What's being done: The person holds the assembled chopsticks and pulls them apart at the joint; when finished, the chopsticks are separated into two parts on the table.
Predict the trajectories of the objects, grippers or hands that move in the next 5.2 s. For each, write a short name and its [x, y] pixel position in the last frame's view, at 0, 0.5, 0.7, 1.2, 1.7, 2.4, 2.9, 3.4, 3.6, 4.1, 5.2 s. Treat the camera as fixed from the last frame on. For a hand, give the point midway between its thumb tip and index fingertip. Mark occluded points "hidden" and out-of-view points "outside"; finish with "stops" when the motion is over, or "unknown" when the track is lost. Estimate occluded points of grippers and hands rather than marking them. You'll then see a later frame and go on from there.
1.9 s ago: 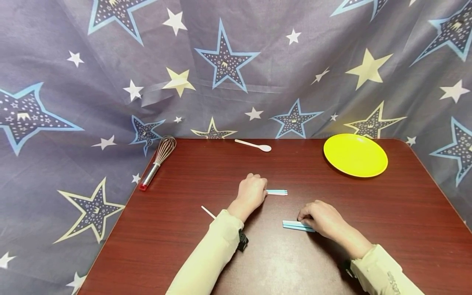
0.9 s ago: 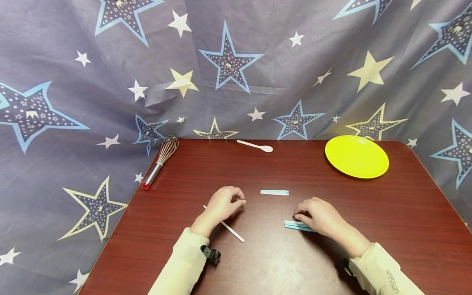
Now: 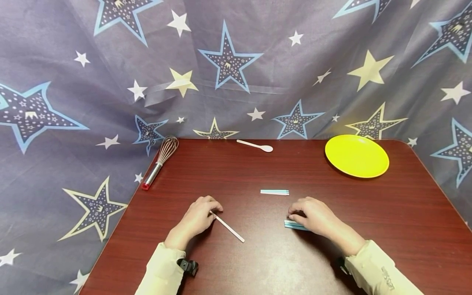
pale pink plastic stick: [224, 224] [225, 224] [225, 224] [228, 223] [230, 219] [237, 215] [249, 210] [263, 209] [267, 210] [276, 212] [278, 213]
left hand: [214, 213] [213, 219] [213, 219] [214, 219] [216, 215] [222, 213] [233, 208] [245, 207] [249, 208] [259, 210] [271, 214]

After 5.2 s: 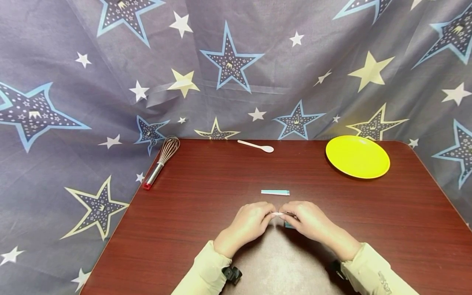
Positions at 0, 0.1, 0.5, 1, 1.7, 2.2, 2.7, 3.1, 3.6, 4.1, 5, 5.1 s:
pale pink plastic stick: [278, 213] [278, 213] [278, 214] [279, 215] [279, 215] [280, 215] [280, 215] [272, 211] [267, 203] [270, 199] [277, 197] [277, 197]
left hand: [271, 214] [272, 214] [273, 215] [274, 215] [275, 215] [275, 215] [274, 214] [272, 211] [263, 204] [264, 199] [269, 196] [269, 196]
right hand: [274, 215] [275, 215] [276, 215] [276, 215] [277, 217] [277, 216] [278, 215] [280, 211] [290, 206] [292, 210] [289, 216] [289, 217]

